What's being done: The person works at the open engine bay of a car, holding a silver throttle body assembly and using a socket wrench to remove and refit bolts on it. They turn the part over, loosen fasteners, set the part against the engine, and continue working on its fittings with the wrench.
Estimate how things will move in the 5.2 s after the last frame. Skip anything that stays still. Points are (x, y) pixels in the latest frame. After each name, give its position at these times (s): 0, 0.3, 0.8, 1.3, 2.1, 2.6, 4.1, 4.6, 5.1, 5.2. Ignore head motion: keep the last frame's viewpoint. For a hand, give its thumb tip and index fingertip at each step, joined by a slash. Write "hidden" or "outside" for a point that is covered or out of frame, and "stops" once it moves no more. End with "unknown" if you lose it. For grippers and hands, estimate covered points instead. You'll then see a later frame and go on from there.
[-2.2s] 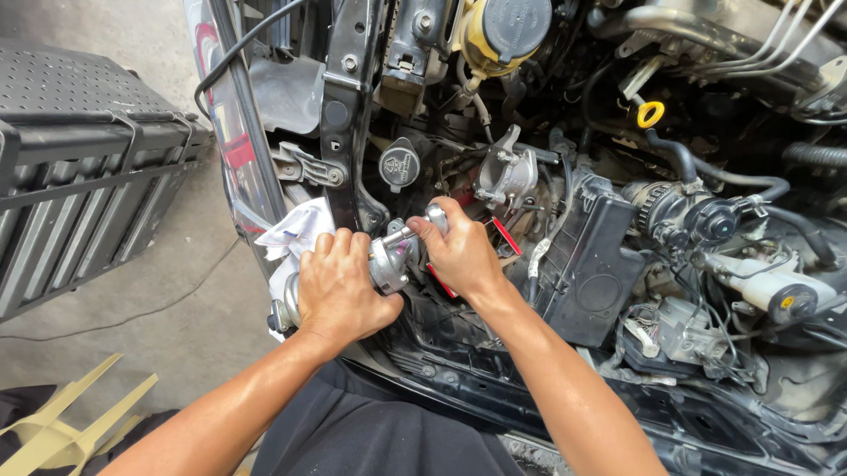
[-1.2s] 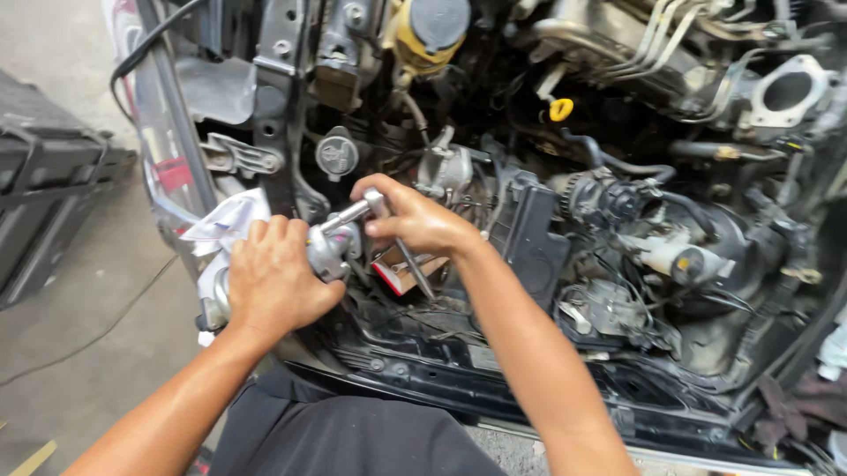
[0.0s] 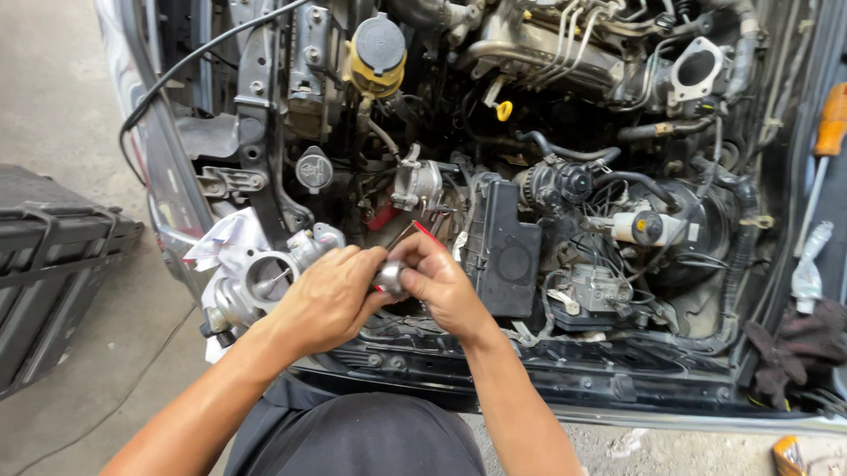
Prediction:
chrome ratchet wrench: (396, 280) (425, 305) (413, 288) (382, 246) (454, 302) (512, 221) (535, 221) (509, 236) (511, 267) (511, 267)
chrome deep socket: (379, 275) (364, 254) (348, 252) (353, 253) (416, 259) (347, 229) (330, 191) (335, 188) (342, 206) (342, 209)
left hand: (383, 297)/(386, 255) (351, 278)/(336, 216) (331, 275)/(304, 224) (331, 274)/(306, 224) (412, 271)/(410, 251) (341, 240)/(341, 219) (334, 206)/(329, 185) (340, 202)/(337, 180) (352, 223)/(345, 210) (354, 228)/(344, 209)
right hand: (403, 269)/(393, 256) (377, 241)/(383, 240) (358, 229)/(366, 254) (369, 250)/(365, 232) (459, 257)/(435, 244) (500, 218)/(515, 204) (522, 224)/(545, 198) (500, 243)/(531, 213) (372, 188)/(374, 192) (336, 180)/(339, 194)

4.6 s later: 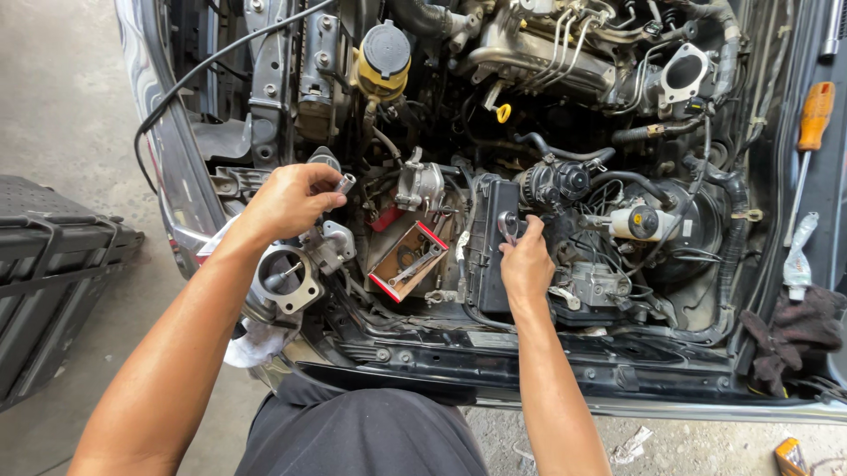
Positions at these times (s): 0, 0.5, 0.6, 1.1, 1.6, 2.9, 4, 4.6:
chrome ratchet wrench: (511, 233) (514, 264) stops
chrome deep socket: (344, 185) (351, 202) (351, 205) (345, 217) (342, 216) (345, 213) (348, 210) (350, 248)
left hand: (349, 198)/(345, 179) (361, 218)/(353, 206) (363, 222)/(353, 205) (354, 223)/(353, 216) (342, 233)/(346, 211) (337, 222)/(350, 197) (328, 232)/(333, 219) (329, 221)/(326, 222)
right hand: (502, 240)/(531, 210) (380, 185)/(381, 190) (346, 177)/(348, 191) (339, 187)/(353, 219) (342, 199)/(344, 201) (342, 217)/(343, 203) (355, 194)/(355, 205) (351, 220)/(358, 245)

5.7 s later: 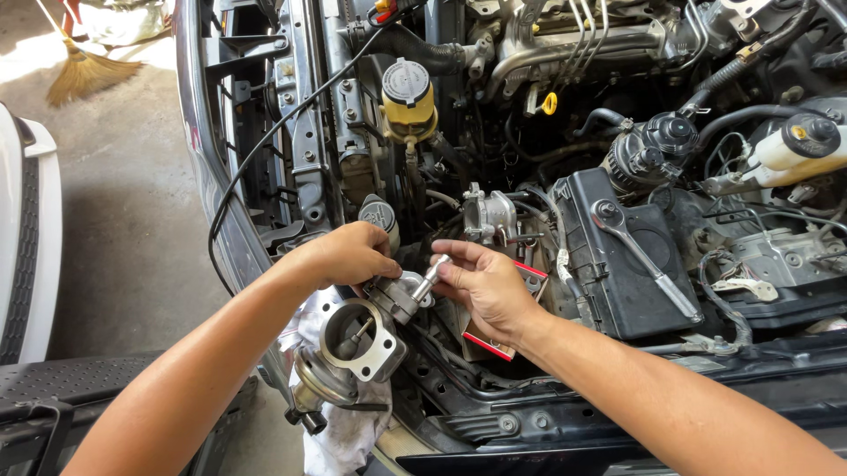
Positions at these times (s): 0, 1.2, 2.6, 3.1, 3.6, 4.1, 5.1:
chrome deep socket: (430, 278) (430, 278) (431, 278) (425, 287) (438, 291) (445, 288) (449, 286)
right hand: (444, 262)/(434, 246) (444, 263)/(431, 249) (445, 260)/(436, 247) (446, 263)/(434, 253) (405, 292)/(415, 303) (412, 290)/(412, 294) (420, 293)/(415, 296)

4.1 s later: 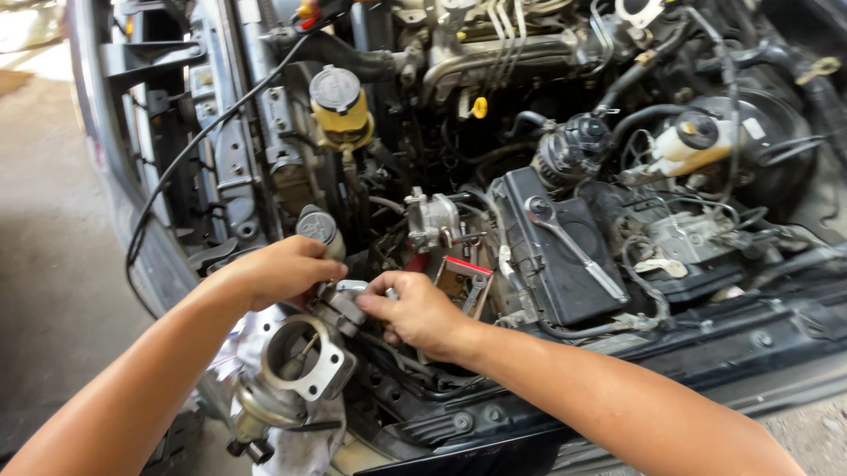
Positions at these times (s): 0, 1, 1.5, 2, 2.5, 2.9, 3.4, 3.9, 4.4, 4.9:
left hand: (342, 272)/(333, 283) (343, 273)/(338, 284) (342, 274)/(339, 282) (346, 276)/(340, 283) (347, 270)/(349, 282) (354, 278)/(339, 277) (348, 275)/(349, 286) (349, 275)/(353, 284) (349, 274)/(350, 285) (347, 278)/(342, 283)

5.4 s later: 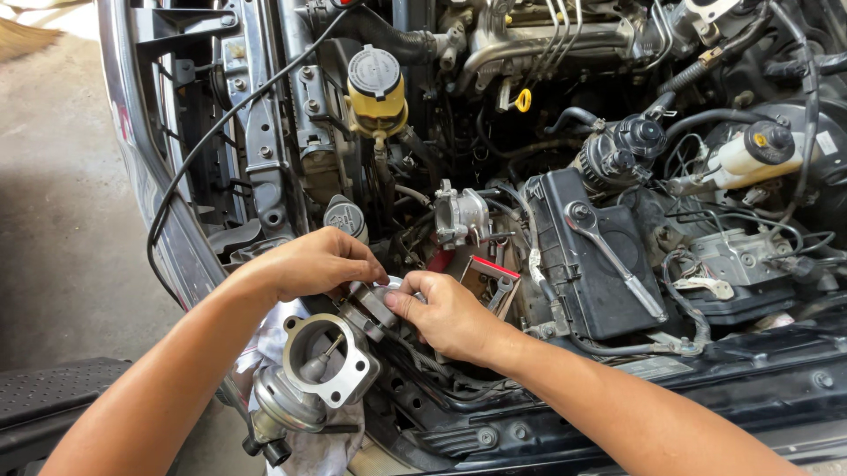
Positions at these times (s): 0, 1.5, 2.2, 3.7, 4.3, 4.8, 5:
chrome deep socket: hidden (426, 288) (427, 290) (455, 308) (422, 307) (422, 309) (431, 310)
small silver flanged elbow pipe: (384, 294) (386, 293) (387, 298) (393, 209) (384, 207) stops
left hand: (375, 278)/(383, 286) (378, 302)/(381, 283) (375, 304)/(381, 282) (383, 211)/(390, 204) (386, 210)/(393, 199) stops
right hand: (388, 300)/(398, 314) (392, 302)/(391, 299) (393, 305)/(394, 304) (410, 279)/(410, 299) (370, 304)/(383, 312) (379, 297)/(391, 308) (392, 294)/(398, 302)

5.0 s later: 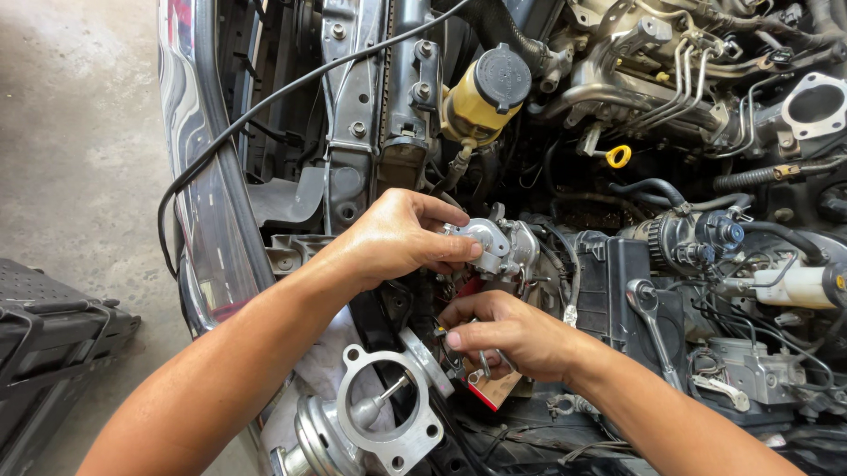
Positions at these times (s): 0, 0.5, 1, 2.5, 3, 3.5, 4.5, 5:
chrome deep socket: (484, 364) hidden hidden hidden hidden (547, 350) (504, 402) (491, 398)
small silver flanged elbow pipe: (480, 245) (478, 243) (478, 242) (476, 242) (478, 244) (486, 288) (451, 335) (448, 333)
left hand: (473, 247)/(466, 222) (470, 248)/(464, 225) (470, 250)/(464, 224) (468, 253)/(463, 223) (471, 255)/(464, 222) (468, 314)/(487, 264) (451, 358)/(427, 319) (450, 355)/(428, 315)
right hand: (454, 339)/(439, 336) (479, 378)/(453, 365) (465, 360)/(447, 383) (452, 338)/(434, 323) (434, 361)/(426, 357) (541, 305)/(516, 279) (454, 422)/(472, 349) (441, 418)/(458, 351)

